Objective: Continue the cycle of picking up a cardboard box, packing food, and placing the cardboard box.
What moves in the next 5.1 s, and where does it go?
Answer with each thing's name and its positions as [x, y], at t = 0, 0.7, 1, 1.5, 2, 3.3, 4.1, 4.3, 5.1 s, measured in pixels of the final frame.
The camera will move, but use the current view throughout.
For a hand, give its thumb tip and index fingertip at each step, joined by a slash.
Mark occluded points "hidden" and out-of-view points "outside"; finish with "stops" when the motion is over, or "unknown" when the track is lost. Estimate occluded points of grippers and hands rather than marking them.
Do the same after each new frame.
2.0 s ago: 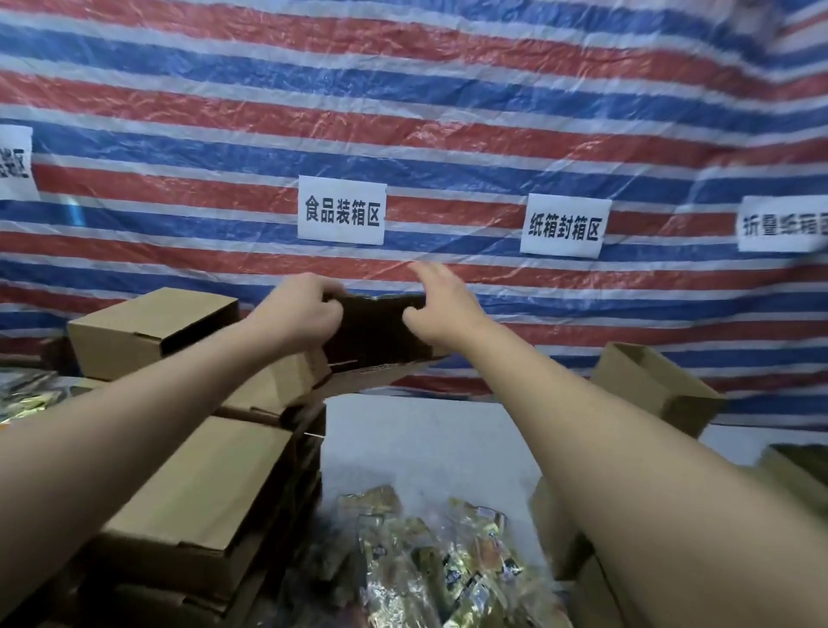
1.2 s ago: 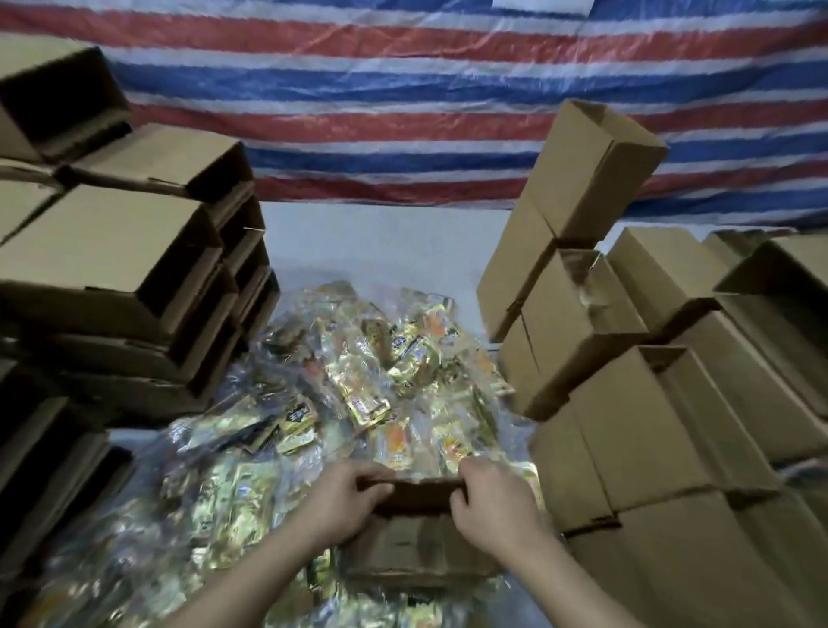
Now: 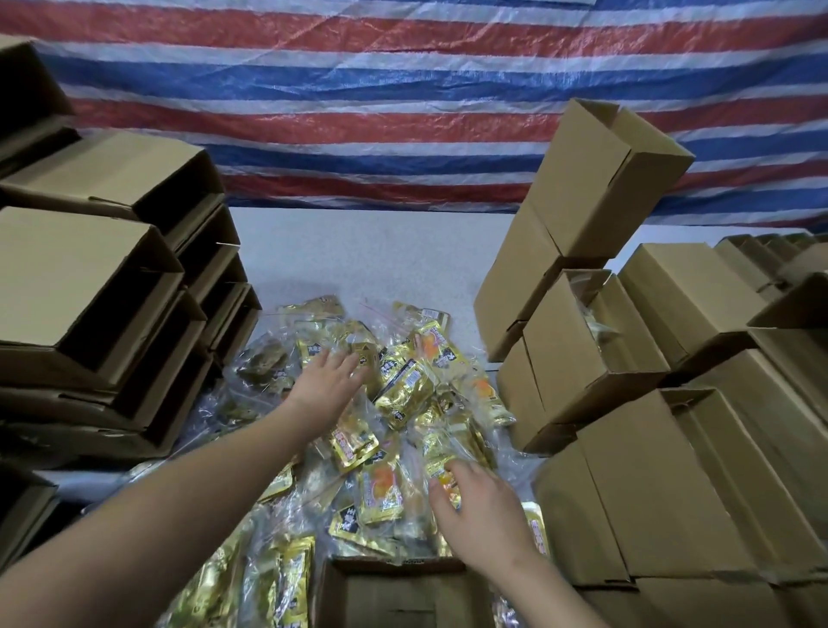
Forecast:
small open cardboard box: [404, 596] [404, 596] [404, 596] [404, 596] [404, 596] [414, 612] [416, 604] [421, 602] [404, 586]
clear bag of gold snack packets: [349, 438] [354, 437] [354, 447] [392, 341] [431, 380] [372, 614] [380, 612] [379, 615] [398, 600]
left hand: [335, 398]/[368, 356] [333, 425]/[356, 394] [332, 452]/[364, 399] [403, 372]/[398, 362] [463, 399]/[412, 311] [346, 554]/[359, 553] [351, 556]/[362, 557] [355, 561]/[364, 557] [294, 493]/[283, 463]
right hand: [433, 479]/[442, 478] [421, 475]/[430, 486] [419, 478]/[428, 489] [413, 411]/[426, 365] [434, 414]/[420, 365] outside/[368, 580] [385, 586]/[391, 603] [382, 595]/[384, 593] [410, 521]/[420, 539]

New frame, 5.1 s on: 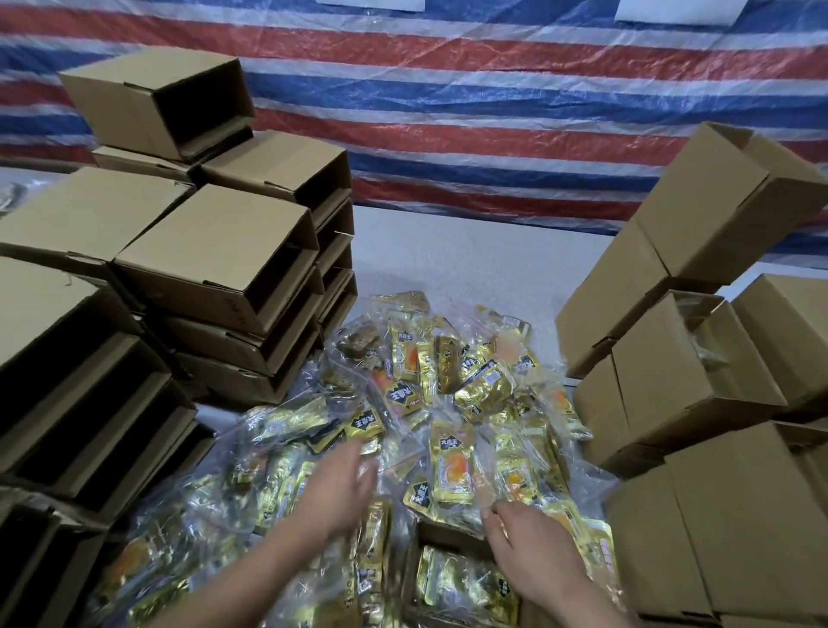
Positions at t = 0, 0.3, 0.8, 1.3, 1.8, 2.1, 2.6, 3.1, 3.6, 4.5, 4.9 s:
small open cardboard box: [466, 576] [466, 576] [466, 576] [466, 576] [466, 576] [466, 576] [466, 576] [479, 588] stops
clear bag of gold snack packets: [287, 418] [288, 420] [290, 432] [332, 402] [514, 342] [543, 384] [542, 483] [446, 577] [442, 585] [443, 588] [466, 593]
left hand: [380, 460]/[369, 432] [300, 429]/[301, 391] [306, 440]/[307, 409] [339, 424]/[320, 401] [548, 326]/[526, 325] [549, 311]/[524, 368] [445, 454]/[443, 424] [420, 523]/[424, 543] [423, 519]/[425, 539] [425, 523]/[431, 541] [431, 546]/[435, 534]
right hand: [484, 506]/[489, 527] [477, 510]/[480, 522] [480, 506]/[487, 515] [471, 486]/[475, 508] [514, 345]/[487, 321] [509, 389]/[512, 338] [518, 525]/[518, 437] [440, 604]/[456, 575] [445, 587]/[456, 596] [452, 568]/[457, 595] [494, 552]/[487, 540]

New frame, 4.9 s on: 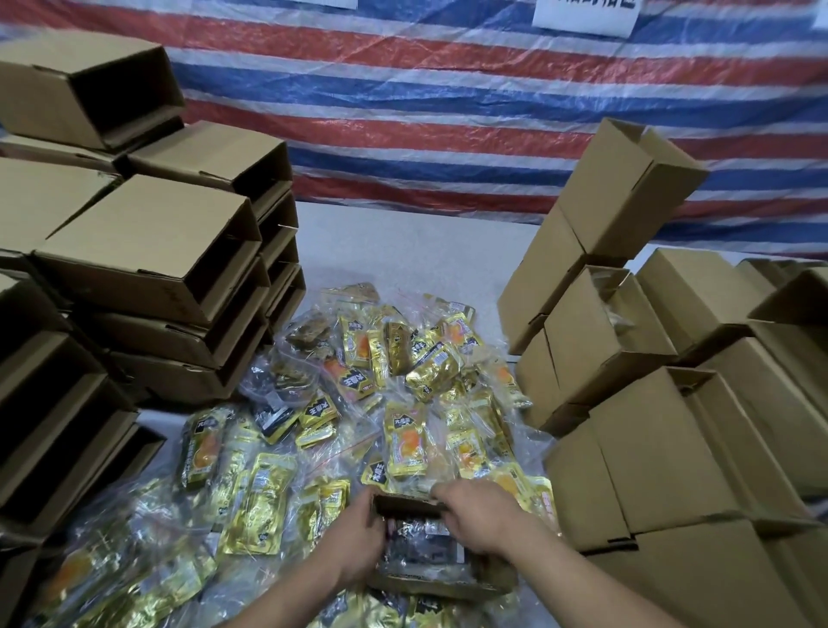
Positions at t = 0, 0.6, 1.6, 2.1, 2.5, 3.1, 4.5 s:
small open cardboard box: [437, 546] [519, 386] [653, 289] [641, 289] [645, 289] [682, 275] [682, 275]
small open cardboard box: [84, 91] [84, 91] [84, 91] [84, 91] [84, 91] [84, 91] [92, 61]
clear bag of gold snack packets: [424, 546] [539, 395] [690, 277] [683, 276] [687, 271] hidden hidden
left hand: [390, 509]/[394, 498] [548, 329]/[497, 315] [699, 240]/[671, 246] [691, 235]/[649, 235] [703, 212]/[649, 226] [497, 242]/[504, 261] [66, 37]/[64, 11]
right hand: [449, 507]/[442, 498] [567, 361]/[556, 359] [759, 233]/[747, 230] [750, 225]/[732, 226] [746, 215]/[741, 224] [584, 234]/[577, 251] [235, 64]/[254, 23]

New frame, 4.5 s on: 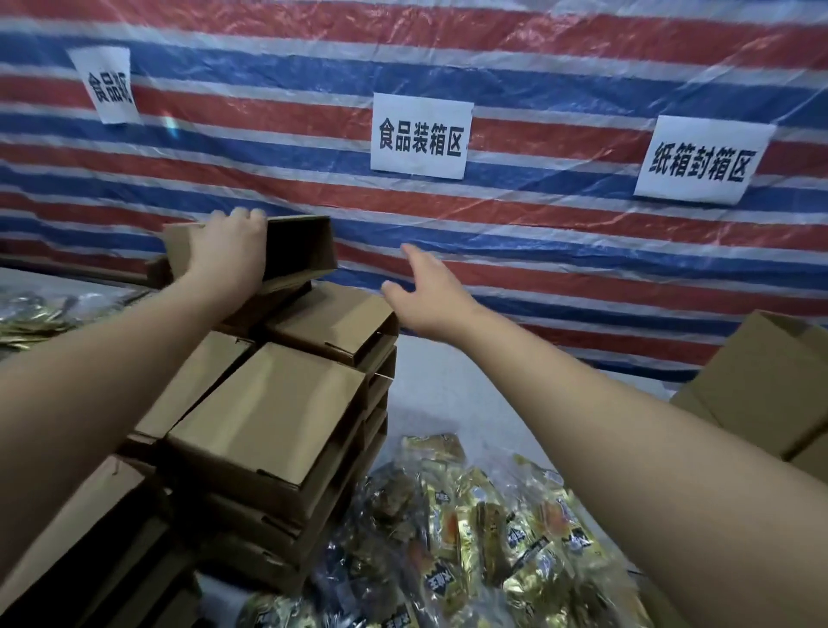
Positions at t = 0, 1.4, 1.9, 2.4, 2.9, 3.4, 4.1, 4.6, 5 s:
small open cardboard box: [252, 255] outside outside outside outside outside outside outside outside
left hand: [241, 245]/[245, 225] outside outside outside outside/[531, 606] outside/[676, 622] outside outside outside
right hand: [384, 277]/[403, 237] outside outside outside outside outside/[624, 618] outside outside outside

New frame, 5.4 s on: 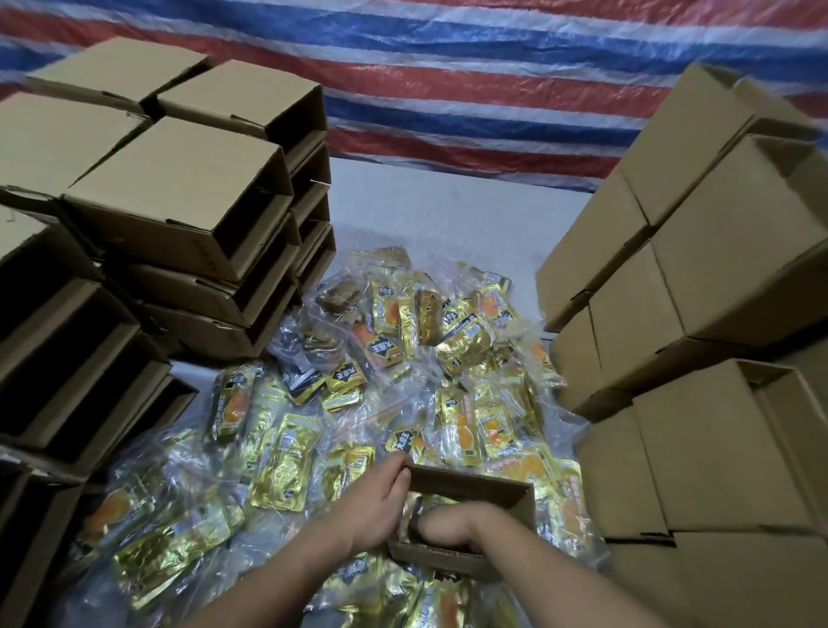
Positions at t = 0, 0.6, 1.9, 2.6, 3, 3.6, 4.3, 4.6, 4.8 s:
clear bag of gold snack packets: [424, 521] [432, 529] [463, 525] [463, 525] [463, 525] [463, 525] [463, 525] [463, 525] hidden
clear bag of gold snack packets: [343, 386] [343, 386] [356, 386] [362, 396] [369, 397] [464, 351] [565, 340] [533, 419] [454, 475]
left hand: [411, 468]/[417, 470] [412, 476]/[419, 478] [374, 380]/[333, 352] [395, 415]/[351, 379] [373, 420]/[339, 375] [478, 290]/[504, 308] [473, 313]/[493, 387] [424, 449]/[416, 428] [422, 464]/[425, 461]
right hand: [415, 536]/[412, 557] [443, 539]/[457, 553] [496, 419]/[502, 455] [489, 406]/[497, 444] [498, 417]/[504, 453] [421, 406]/[466, 273] [514, 375]/[526, 314] [487, 453]/[496, 423] [443, 514]/[466, 509]

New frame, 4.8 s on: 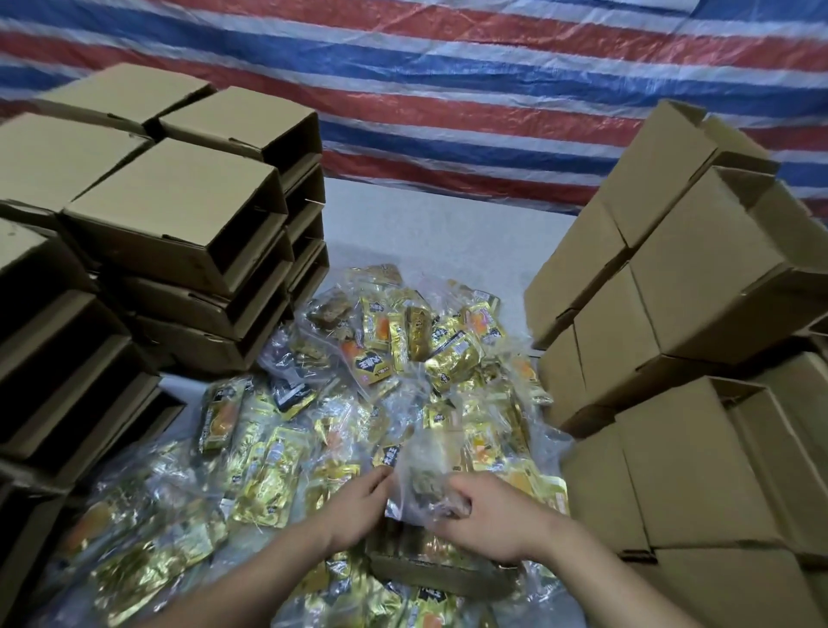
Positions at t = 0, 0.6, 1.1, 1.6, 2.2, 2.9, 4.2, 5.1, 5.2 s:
small open cardboard box: [442, 546] [448, 537] [446, 533] [445, 537] [448, 537] [491, 499] outside stops
clear bag of gold snack packets: [431, 486] [421, 532] [411, 530] [419, 541] [444, 538] [498, 492] outside outside outside
left hand: [404, 477]/[407, 475] [402, 476]/[406, 487] [400, 476]/[402, 493] [400, 477]/[405, 488] [402, 471]/[409, 482] [440, 394]/[435, 371] outside outside outside
right hand: [421, 524]/[443, 520] [416, 562]/[439, 545] [389, 540]/[382, 538] [438, 538]/[449, 543] [451, 469]/[449, 450] [542, 450]/[531, 451] outside outside outside

